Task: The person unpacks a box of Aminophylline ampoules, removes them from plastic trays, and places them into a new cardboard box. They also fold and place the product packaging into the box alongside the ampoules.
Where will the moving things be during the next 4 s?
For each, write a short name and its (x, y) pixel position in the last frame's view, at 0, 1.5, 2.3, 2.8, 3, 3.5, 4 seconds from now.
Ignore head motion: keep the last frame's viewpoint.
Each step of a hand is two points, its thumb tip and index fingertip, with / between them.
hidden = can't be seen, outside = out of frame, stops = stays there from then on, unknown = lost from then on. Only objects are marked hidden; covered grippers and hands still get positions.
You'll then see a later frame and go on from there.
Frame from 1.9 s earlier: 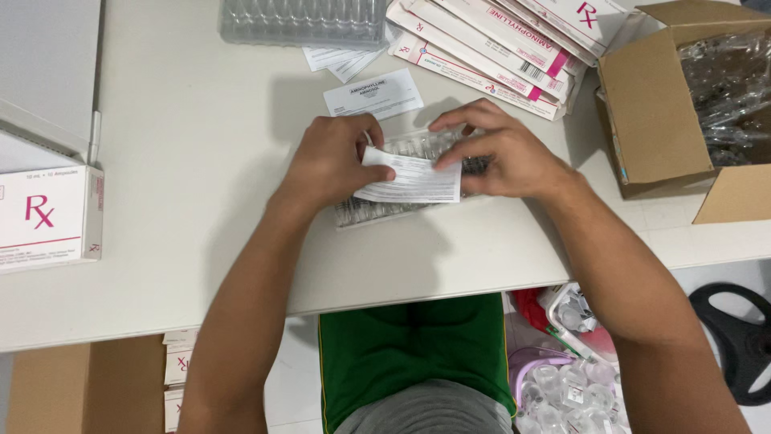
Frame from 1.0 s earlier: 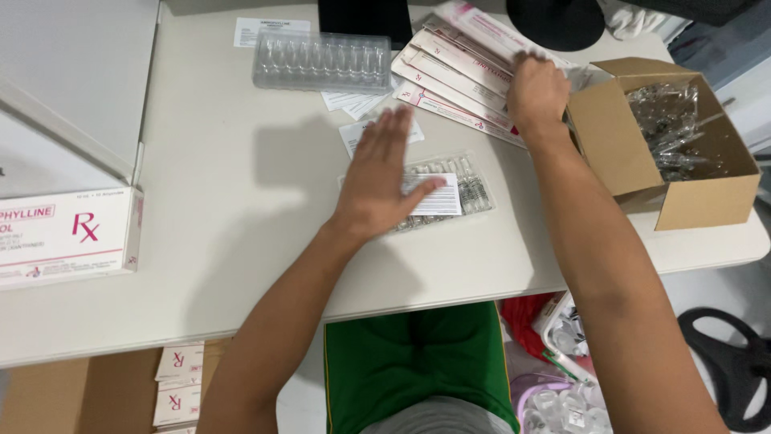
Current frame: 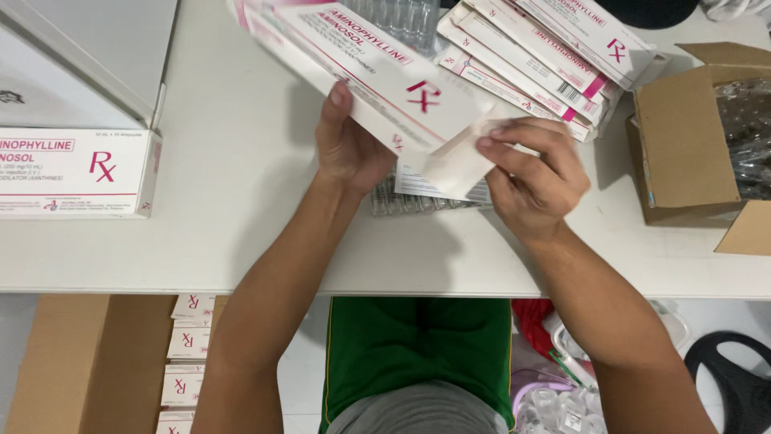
white and pink Aminophylline carton: (361, 72) (362, 69) (339, 50) (258, 53) (258, 48) (292, 57) (315, 57)
clear plastic tray filled with ampoules: (428, 193) (428, 193) (428, 193) (426, 184) (426, 194) (454, 150) (457, 148)
folded white paper leaflet: (436, 181) (436, 181) (436, 181) (434, 184) (434, 192) (463, 149) (467, 147)
left hand: (336, 85)/(391, 54) (412, 129)/(402, 84) (309, 90)/(357, 42) (199, 55)/(267, 12) (201, 55)/(242, 20) (258, 64)/(316, 30) (280, 80)/(332, 34)
right hand: (494, 149)/(486, 141) (485, 178)/(507, 81) (540, 140)/(521, 65) (472, 234)/(440, 154) (473, 234)/(438, 164) (501, 209)/(487, 133) (503, 207)/(485, 150)

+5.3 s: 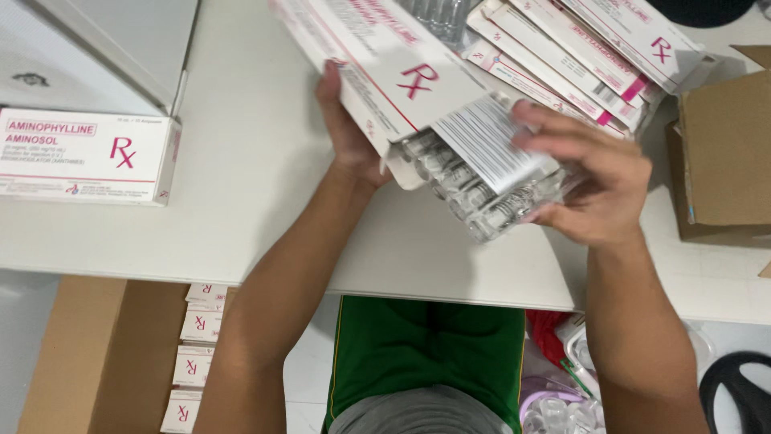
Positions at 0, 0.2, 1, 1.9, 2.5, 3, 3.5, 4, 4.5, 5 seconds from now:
white and pink Aminophylline carton: (379, 54) (405, 61) (446, 81) (505, 107) (497, 110) (492, 98) (491, 94) (484, 89) (478, 90) (486, 91)
clear plastic tray filled with ampoules: (472, 163) (459, 167) hidden (515, 116) hidden hidden hidden hidden hidden hidden
folded white paper leaflet: (488, 141) (475, 152) hidden hidden hidden hidden hidden hidden hidden hidden
left hand: (325, 69)/(410, 45) (352, 69)/(425, 45) (381, 77)/(453, 65) (416, 128)/(421, 116) (432, 126)/(422, 92) (438, 129)/(454, 121) (435, 118)/(462, 107) (456, 129)/(464, 111) (453, 129)/(460, 114) (456, 131)/(474, 115)
right hand: (513, 215)/(520, 141) (478, 195)/(498, 142) (510, 205)/(548, 115) (545, 135)/(627, 137) (564, 155)/(577, 147) (547, 150)/(563, 138) (550, 143)/(564, 136) (540, 141)/(553, 135) (533, 144)/(542, 138) (531, 137)/(541, 132)

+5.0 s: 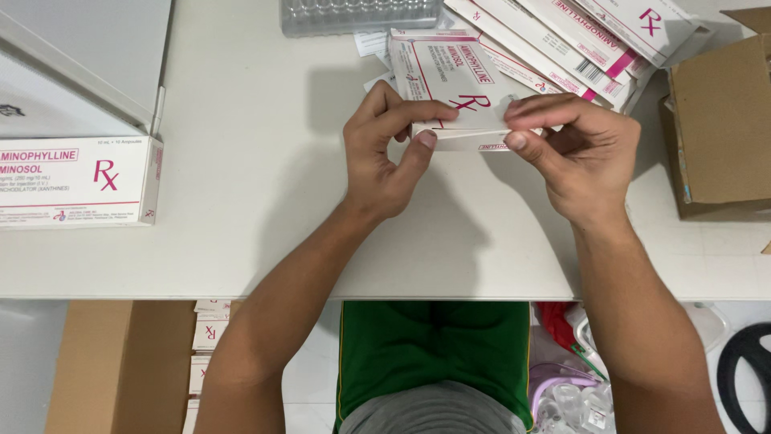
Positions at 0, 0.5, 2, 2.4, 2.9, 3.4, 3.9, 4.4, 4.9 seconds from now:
white and pink Aminophylline carton: (458, 89) (442, 113) (431, 154) (453, 156) (514, 128) (529, 135) (437, 97) (432, 98) (440, 99)
left hand: (431, 133)/(447, 115) (382, 84)/(395, 117) (444, 207)/(449, 95) (443, 223)/(485, 105) (458, 185)/(465, 111) (445, 180)/(457, 130) (394, 91)/(374, 37) (366, 27)/outside (377, 40)/(396, 24)
right hand: (509, 133)/(519, 127) (484, 171)/(489, 149) (578, 80)/(541, 63) (522, 106)/(520, 68) (530, 121)/(573, 61) (530, 167)/(641, 121) (519, 25)/(527, 11) (531, 23)/outside (553, 32)/(535, 16)

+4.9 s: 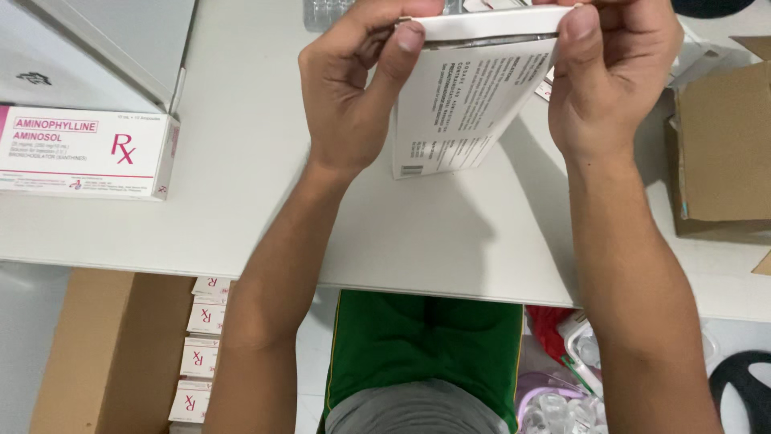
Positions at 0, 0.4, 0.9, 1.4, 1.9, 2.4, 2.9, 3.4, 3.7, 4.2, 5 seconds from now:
white and pink Aminophylline carton: (467, 94) (460, 92) (460, 101) (457, 93) (461, 98) (475, 103) (494, 77) (484, 82) (479, 79) (490, 86) (338, 153)
left hand: (412, 30)/(431, 17) (395, 49)/(417, 19) (403, 54)/(417, 30) (392, 33)/(408, 25) (393, 45)/(411, 32) (404, 61)/(418, 54) (452, 57)/(463, 45) (451, 12)/(452, 4) (470, 13)/outside (489, 38)/(475, 21) (348, 187)/(259, 144)
right hand: (585, 33)/(567, 20) (566, 41)/(561, 19) (559, 54)/(566, 20) (558, 49)/(567, 26) (559, 61)/(564, 31) (550, 97)/(564, 52) (584, 42)/(591, 29) (559, 19)/(579, 5) (543, 32)/(573, 5) (550, 29)/outside (377, 222)/(372, 172)

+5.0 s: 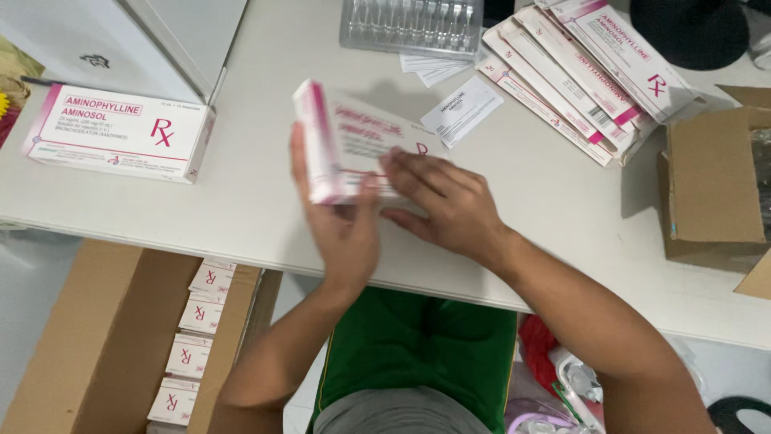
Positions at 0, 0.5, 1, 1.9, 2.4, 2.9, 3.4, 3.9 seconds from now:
white and pink Aminophylline carton: (367, 145) (331, 192) (258, 190) (98, 137) (112, 134) (113, 136) (90, 135) (94, 143)
left hand: (376, 174)/(300, 127) (299, 219)/(252, 181) (245, 234)/(161, 180) (84, 176)/(7, 131) (102, 171)/(20, 122) (104, 169)/(21, 124) (88, 174)/outside (182, 202)/(174, 202)
right hand: (392, 214)/(395, 166) (395, 243)/(371, 162) (340, 254)/(312, 168) (206, 202)/(154, 130) (203, 156)/(195, 144) (203, 162)/(201, 151) (194, 156)/(184, 130) (207, 138)/(204, 126)

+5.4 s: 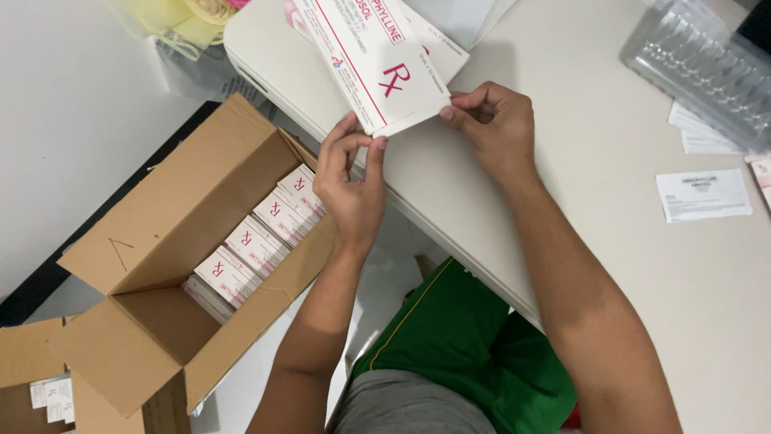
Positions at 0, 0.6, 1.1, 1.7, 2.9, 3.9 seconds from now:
white and pink Aminophylline carton: (367, 48) (373, 50) (378, 56) (387, 56) (378, 52) (388, 62)
left hand: (381, 139)/(374, 139) (373, 131)/(363, 139) (394, 138)/(377, 120) (386, 140)/(377, 126) (382, 138)/(374, 129) (404, 142)/(363, 120)
right hand: (446, 110)/(457, 109) (440, 108)/(453, 106) (440, 106)/(456, 87) (437, 114)/(452, 93) (444, 124)/(448, 120) (437, 130)/(458, 116)

